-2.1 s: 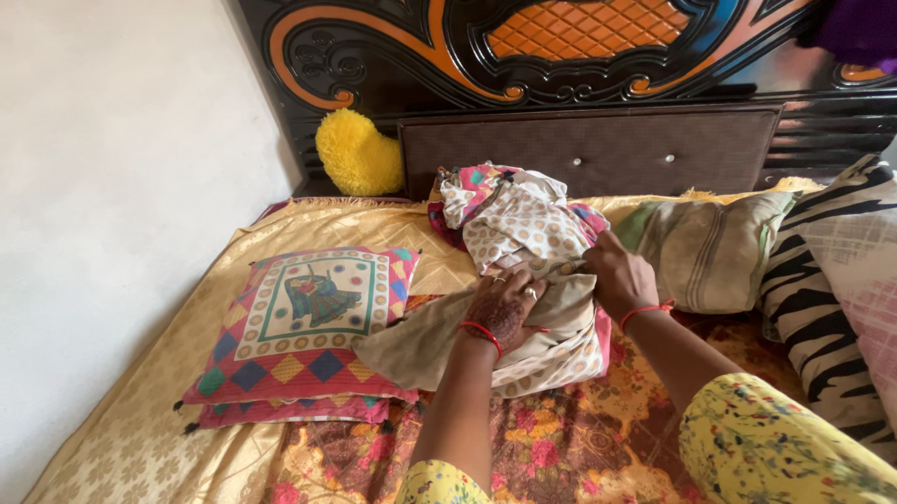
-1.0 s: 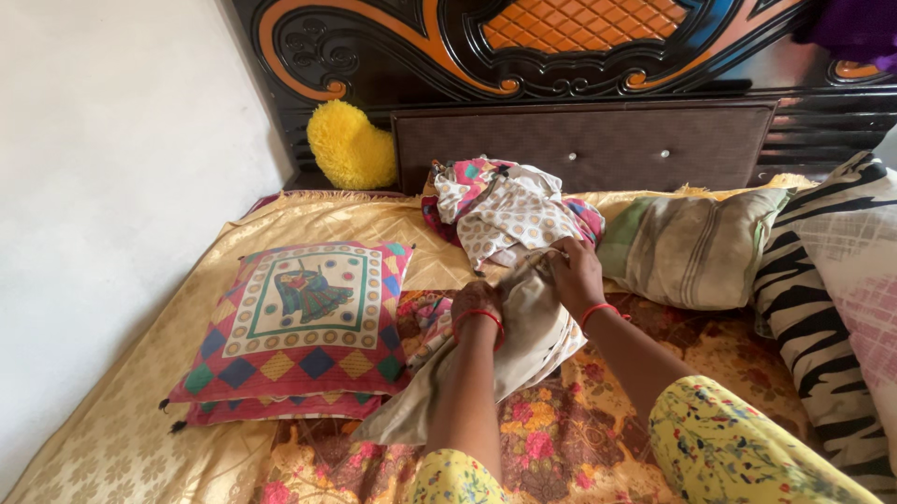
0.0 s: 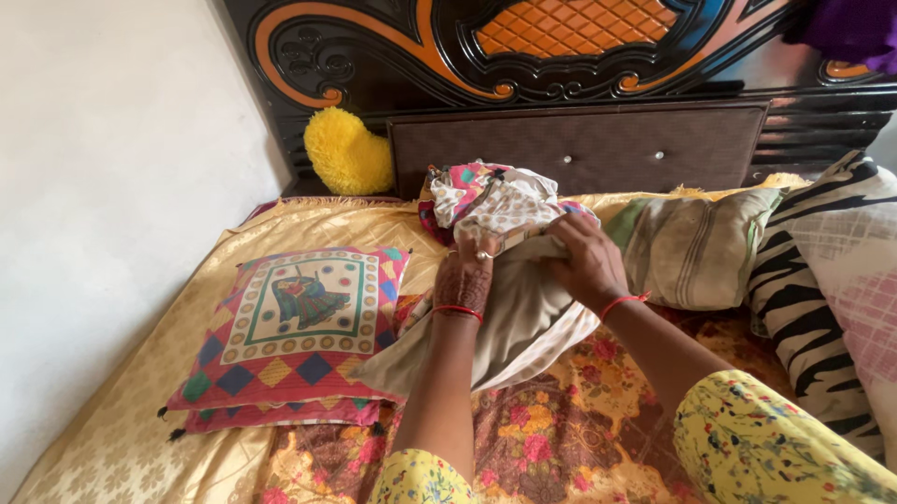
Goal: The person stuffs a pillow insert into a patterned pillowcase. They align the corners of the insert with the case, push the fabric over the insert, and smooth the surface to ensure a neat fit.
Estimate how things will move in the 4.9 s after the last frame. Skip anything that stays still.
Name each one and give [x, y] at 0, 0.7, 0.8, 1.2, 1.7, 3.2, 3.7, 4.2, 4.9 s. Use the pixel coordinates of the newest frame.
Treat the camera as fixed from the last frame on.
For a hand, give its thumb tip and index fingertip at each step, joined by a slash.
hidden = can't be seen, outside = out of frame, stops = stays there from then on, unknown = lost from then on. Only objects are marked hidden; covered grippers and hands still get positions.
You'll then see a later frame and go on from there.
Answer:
grey-beige pillow insert: [505, 311] [532, 307] [533, 306] [539, 322] [537, 310] [573, 317] [547, 326] [549, 325] [538, 315]
pink and white dotted patterned pillowcase: [547, 343] [539, 349] [541, 355] [532, 360] [528, 352] [513, 341] [502, 357] [500, 360] [499, 364]
left hand: [479, 253]/[483, 235] [456, 286]/[444, 283] [461, 272]/[451, 272] [457, 272]/[441, 269] [453, 279]/[449, 248] [568, 214]/[568, 208] [468, 253]/[467, 230] [484, 303]/[490, 244] [456, 282]/[452, 245]
right hand: [546, 259]/[550, 236] [608, 242]/[617, 223] [611, 250]/[621, 230] [526, 300]/[502, 273] [531, 305]/[505, 282] [542, 270]/[546, 237] [512, 296]/[519, 262] [530, 292]/[540, 268] [556, 275]/[559, 256]

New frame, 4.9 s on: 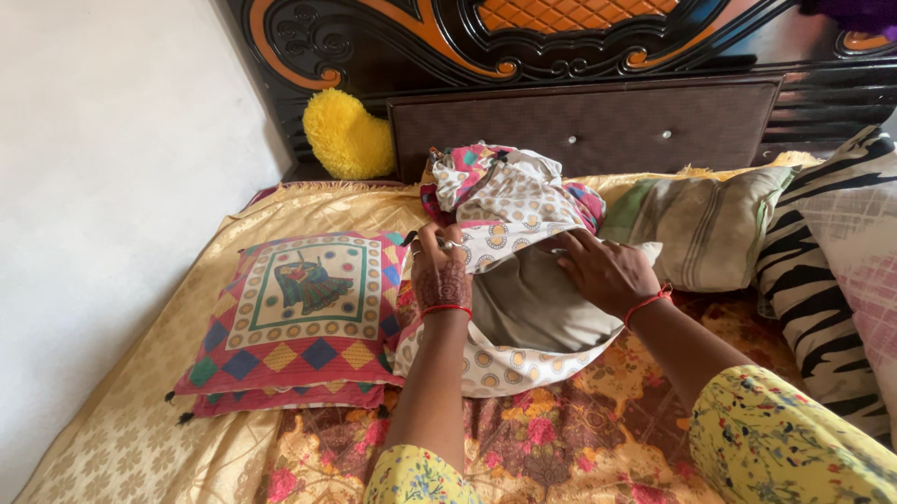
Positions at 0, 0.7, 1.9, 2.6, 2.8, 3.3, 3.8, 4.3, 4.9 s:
grey-beige pillow insert: [544, 301] [548, 309] [542, 314] [487, 303] [484, 309] [484, 308] [483, 308] [476, 308] [466, 304]
pink and white dotted patterned pillowcase: [505, 350] [506, 351] [499, 359] [468, 337] stops
left hand: [461, 269]/[457, 232] [452, 257]/[455, 238] [434, 283]/[419, 239] [577, 320]/[595, 278] [581, 323]/[602, 288] [568, 322]/[591, 289] [564, 320]/[580, 287] [562, 324]/[583, 289] [531, 280]/[529, 272]
right hand: [561, 260]/[565, 242] [607, 260]/[617, 253] [604, 274]/[606, 268] [607, 256]/[612, 243] [603, 265]/[600, 259] [584, 269]/[606, 264] [580, 274]/[584, 261] [582, 278]/[569, 268] [577, 255]/[575, 247]

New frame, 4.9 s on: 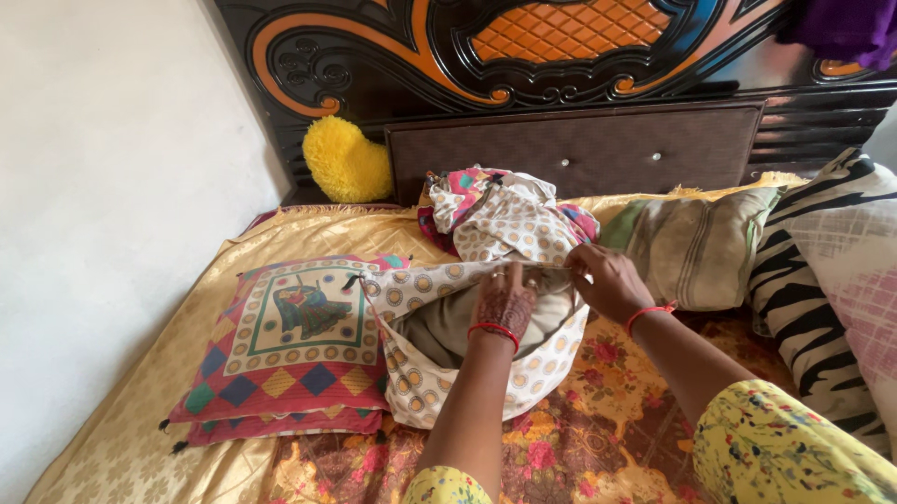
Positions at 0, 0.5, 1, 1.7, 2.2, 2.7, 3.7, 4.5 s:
grey-beige pillow insert: [462, 322] [461, 320] [467, 321] [531, 342] [521, 331] [512, 335] [515, 346] [496, 301]
pink and white dotted patterned pillowcase: [469, 357] [468, 355] [468, 356] [489, 357] [490, 355] [487, 357] [487, 361] [494, 367]
left hand: [526, 297]/[524, 289] [528, 304]/[523, 256] [535, 308]/[524, 268] [519, 321]/[533, 308] [514, 315]/[502, 291] [480, 318]/[465, 291] [457, 322]/[439, 287] [421, 244]/[434, 223]
right hand: [571, 272]/[569, 264] [565, 276]/[558, 268] [564, 287]/[572, 272] [576, 269]/[578, 269] [557, 285]/[568, 285] [570, 289]/[575, 287] [574, 293]/[574, 270] [580, 246]/[576, 257]

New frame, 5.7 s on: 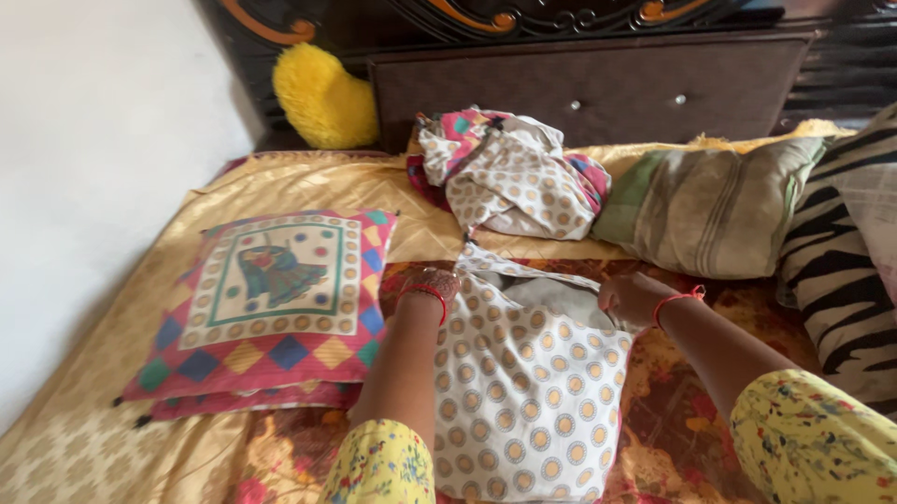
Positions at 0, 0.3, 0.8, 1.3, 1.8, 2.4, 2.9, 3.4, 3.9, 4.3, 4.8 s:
grey-beige pillow insert: [547, 298] [545, 291] [552, 283] [542, 280] [539, 273] [536, 263] [530, 270] [533, 267] hidden hidden hidden
pink and white dotted patterned pillowcase: [521, 385] [515, 379] [519, 359] [519, 360] [516, 343] [516, 358] [504, 372] [508, 368] [533, 358] [557, 292] [536, 289]
left hand: [447, 283]/[454, 277] [475, 299]/[482, 288] [463, 261]/[462, 257] [463, 266]/[461, 265] [453, 230]/[449, 235] [437, 284]/[437, 263] [429, 379]/[414, 350] [431, 358]/[403, 368] [469, 327]/[440, 326] [503, 202]/[502, 215] [442, 178]/[449, 187]
right hand: [614, 309]/[603, 305] [592, 340]/[581, 321] [604, 324]/[604, 320] [601, 317]/[603, 320] [609, 282]/[606, 283] [602, 292]/[605, 278] [554, 361]/[558, 351] [548, 361]/[551, 361] [575, 363]/[581, 354] [570, 222]/[571, 211] [624, 359]/[604, 251]

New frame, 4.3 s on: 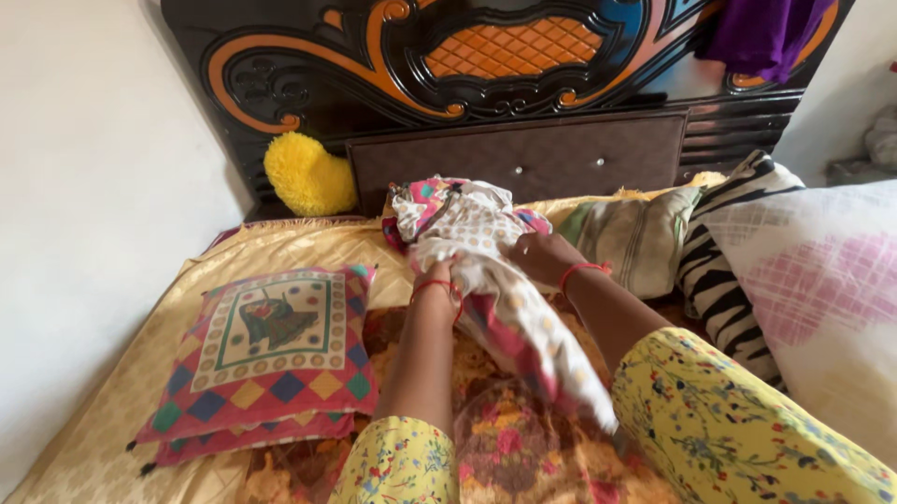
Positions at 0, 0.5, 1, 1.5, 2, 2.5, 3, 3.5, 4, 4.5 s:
pink and white dotted patterned pillowcase: [512, 319] [492, 316] [470, 296] [467, 346] [474, 353] [487, 321] [455, 290] [471, 312] [481, 340] [484, 360]
left hand: [464, 251]/[465, 262] [415, 235]/[420, 242] [396, 228]/[406, 240] [403, 319]/[374, 313] [401, 324]/[368, 300] [440, 252]/[426, 243] [388, 212]/[370, 211] [362, 266]/[340, 281] [367, 265]/[348, 291] [376, 294]/[354, 304]
right hand: [514, 262]/[515, 254] [562, 364]/[540, 283] [563, 289]/[560, 280] [546, 312]/[533, 298] [568, 312]/[555, 308] [545, 303]/[555, 288] [552, 313]/[561, 249] [541, 239]/[549, 225] [547, 235]/[563, 235] [543, 255]/[576, 265]

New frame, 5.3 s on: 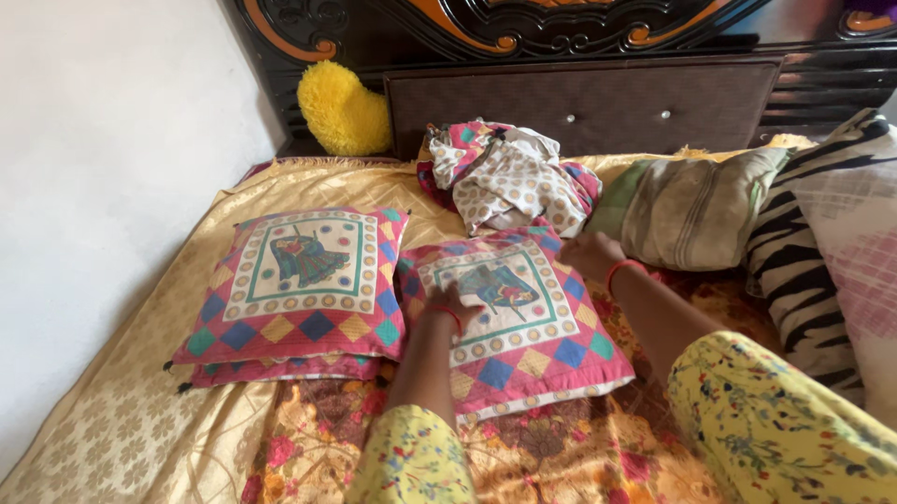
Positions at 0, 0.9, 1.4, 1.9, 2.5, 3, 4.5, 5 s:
grey-beige pillow insert: hidden hidden hidden hidden [530, 249] [528, 234] [550, 270] [542, 302]
pink and white dotted patterned pillowcase: [512, 319] [501, 309] [480, 298] [484, 255] [511, 259] [518, 237] [540, 264] [534, 283]
left hand: [484, 310]/[453, 278] [505, 327]/[480, 299] [524, 351]/[491, 291] [446, 311]/[405, 271] [459, 230]/[423, 198] [463, 214]/[427, 176] [420, 209]/[406, 199] [426, 276]/[408, 281]
right hand: [570, 260]/[564, 257] [601, 323]/[603, 349] [554, 275]/[563, 284] [546, 170]/[553, 182] [635, 151]/[633, 161] [662, 130]/[657, 144] [635, 196]/[644, 170] [626, 251]/[627, 230]

